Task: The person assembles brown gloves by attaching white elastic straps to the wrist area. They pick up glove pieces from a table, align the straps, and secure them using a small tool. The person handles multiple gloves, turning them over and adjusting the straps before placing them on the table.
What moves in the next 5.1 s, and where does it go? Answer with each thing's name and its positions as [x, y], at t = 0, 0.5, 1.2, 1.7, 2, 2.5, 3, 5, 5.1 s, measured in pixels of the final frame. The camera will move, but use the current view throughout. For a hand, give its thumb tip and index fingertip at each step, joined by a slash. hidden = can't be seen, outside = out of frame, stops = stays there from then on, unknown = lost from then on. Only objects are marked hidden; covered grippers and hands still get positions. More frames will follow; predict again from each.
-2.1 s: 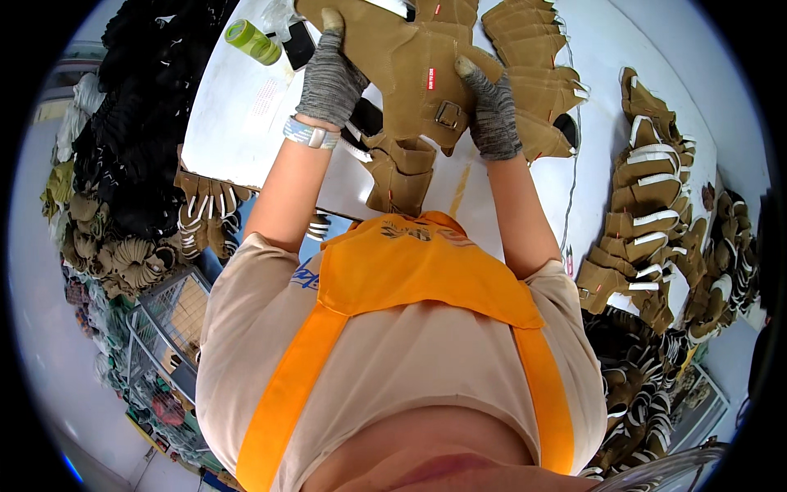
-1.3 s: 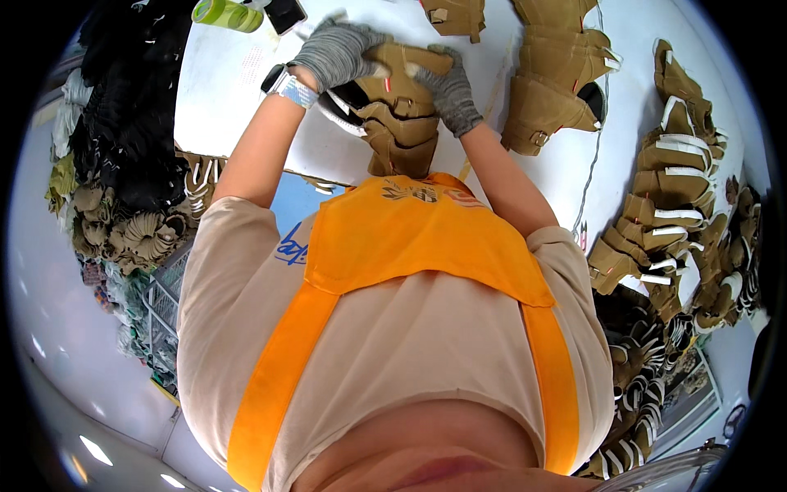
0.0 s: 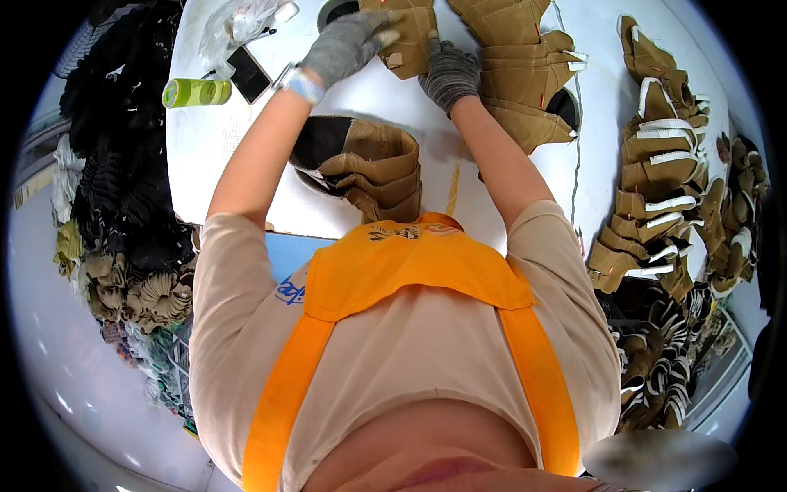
brown suede boot upper with buckle: [406, 32] [403, 70] [411, 116] [369, 198] [420, 183] [347, 191] [393, 279] hidden hidden
pink thread snips: [578, 239] [578, 239] [578, 239] [578, 239] [578, 239] [578, 239] hidden [561, 341] [559, 341]
left hand: [390, 39]/[390, 23] outside [365, 161]/[356, 81] [303, 127]/[351, 86] [356, 176]/[364, 105] [337, 224]/[313, 149] [336, 208]/[318, 146] unknown
right hand: [429, 64]/[435, 36] [451, 109]/[450, 89] [466, 153]/[465, 132] [401, 277]/[438, 215] [490, 180]/[494, 165] [541, 251]/[557, 225] [532, 257]/[542, 239] [549, 295]/[570, 261] [540, 294]/[562, 264]

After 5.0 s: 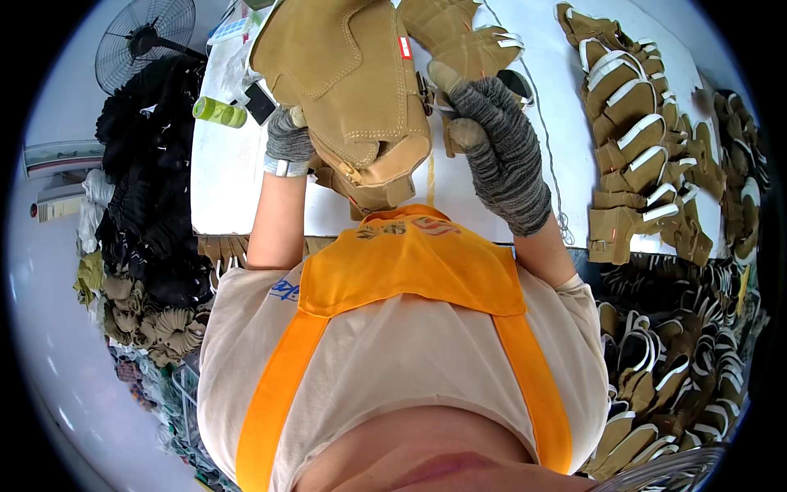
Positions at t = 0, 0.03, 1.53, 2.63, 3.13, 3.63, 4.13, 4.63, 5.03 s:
brown suede boot upper with buckle: hidden hidden hidden [354, 51] [342, 58] [377, 93] [392, 68] [392, 51] [401, 48]
pink thread snips: [440, 106] [439, 106] [427, 125] hidden [528, 179] stops
right hand: [454, 126]/[448, 82] [445, 128]/[440, 84] [437, 138]/[419, 109] [513, 142]/[531, 133] [415, 116]/[445, 70] [425, 122]/[435, 86] [451, 95]/[433, 106] [424, 112]/[417, 98] [428, 113]/[420, 94]

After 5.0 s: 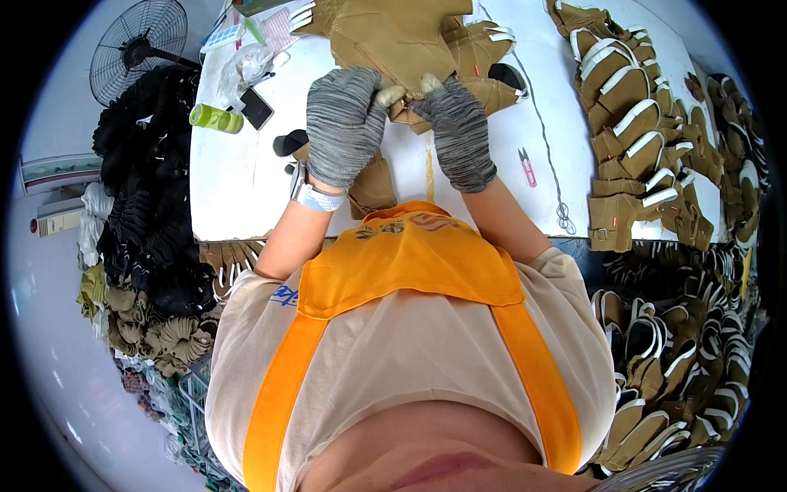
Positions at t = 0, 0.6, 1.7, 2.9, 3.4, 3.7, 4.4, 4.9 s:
brown suede boot upper with buckle: [396, 44] [373, 66] [390, 64] [342, 51] [337, 57] stops
pink thread snips: [526, 167] hidden hidden [489, 92] [457, 90] [454, 89] [459, 85] [452, 85]
left hand: [398, 90]/[382, 90] [355, 90]/[351, 66] [387, 97]/[369, 73] [337, 95]/[306, 59] [331, 106]/[299, 68] [337, 107]/[323, 66] [334, 104]/[319, 64] [329, 107]/[311, 68]
right hand: [425, 107]/[416, 89] [455, 94]/[443, 72] [506, 99]/[503, 91] [493, 109]/[493, 79] [467, 108]/[471, 82] stops

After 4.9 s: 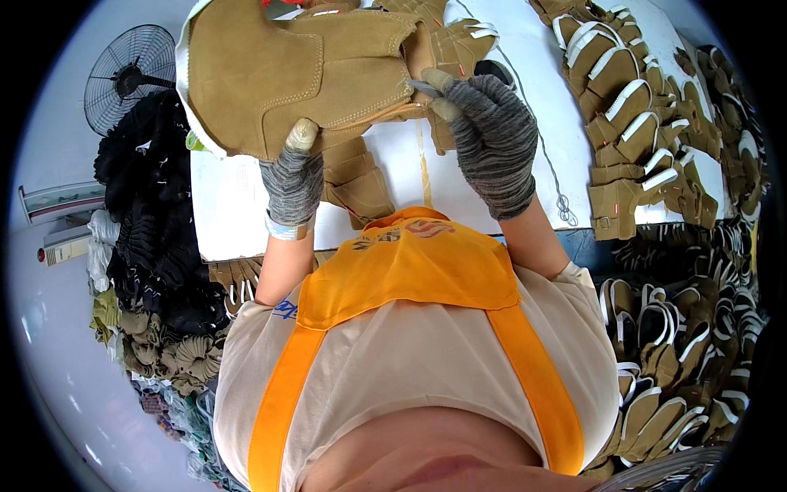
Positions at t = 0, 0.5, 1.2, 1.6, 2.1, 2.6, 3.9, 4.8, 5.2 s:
brown suede boot upper with buckle: [310, 76] [307, 79] [315, 75] [330, 73] [314, 69] [316, 70] [320, 73] stops
pink thread snips: [429, 90] [441, 91] [467, 104] [495, 119] [427, 105] [426, 100] [421, 114] [415, 121] [413, 121]
left hand: [307, 127]/[289, 89] [325, 125]/[296, 93] [303, 122]/[290, 88] [307, 111]/[298, 88] [302, 114]/[288, 82] stops
right hand: [444, 109]/[447, 89] [434, 96]/[440, 75] [425, 115]/[419, 94] [457, 95]/[459, 84] [437, 108]/[417, 126] [447, 106]/[427, 119] [436, 122]/[419, 115] [425, 134]/[411, 129] [429, 134]/[415, 126]

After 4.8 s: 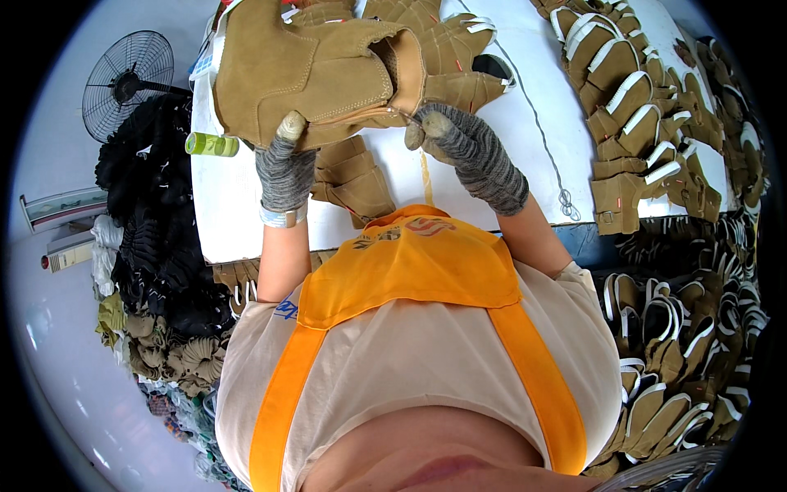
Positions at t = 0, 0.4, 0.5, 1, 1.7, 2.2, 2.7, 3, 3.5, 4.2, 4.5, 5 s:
brown suede boot upper with buckle: [316, 79] [316, 77] [315, 76] [310, 75] [312, 86] [349, 118] [352, 117] [351, 117] [350, 113] [349, 106] [331, 90] [322, 93]
pink thread snips: [411, 119] [410, 120] [408, 117] [457, 94] [457, 81] [436, 72] [444, 73] [444, 74] [419, 78] [440, 80] [520, 70] [512, 141]
right hand: [422, 133]/[408, 128] [426, 132]/[412, 125] [425, 131]/[412, 126] [480, 90]/[432, 104] [473, 72]/[442, 91] [470, 72]/[407, 83] [477, 66]/[403, 81] [477, 64]/[406, 82] [413, 105]/[420, 71] [424, 104]/[436, 72] [503, 80]/[509, 71] [514, 147]/[522, 142]

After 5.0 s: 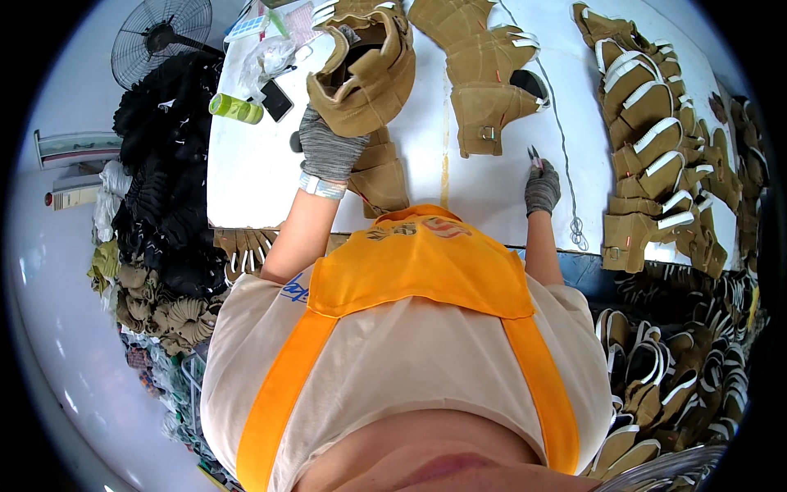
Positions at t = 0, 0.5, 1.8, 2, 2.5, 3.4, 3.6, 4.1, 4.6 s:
brown suede boot upper with buckle: [360, 76] [364, 70] [361, 71] [395, 47] [382, 64] [373, 69] [379, 75] [412, 95] [391, 100]
left hand: [356, 98]/[347, 77] [347, 96]/[382, 82] [353, 106]/[359, 87] [367, 96]/[377, 89] [347, 73]/[397, 67] [372, 85]/[388, 77] [369, 86]/[389, 82] [405, 106]/[391, 83] [344, 68]/[349, 57]
right hand: [536, 166]/[544, 163] [409, 125]/[423, 96] [439, 115]/[459, 78] [445, 104]/[460, 77] [427, 141]/[420, 132] [425, 108]/[430, 93] [423, 113]/[437, 80] [423, 87]/[444, 72] [418, 90]/[449, 67]

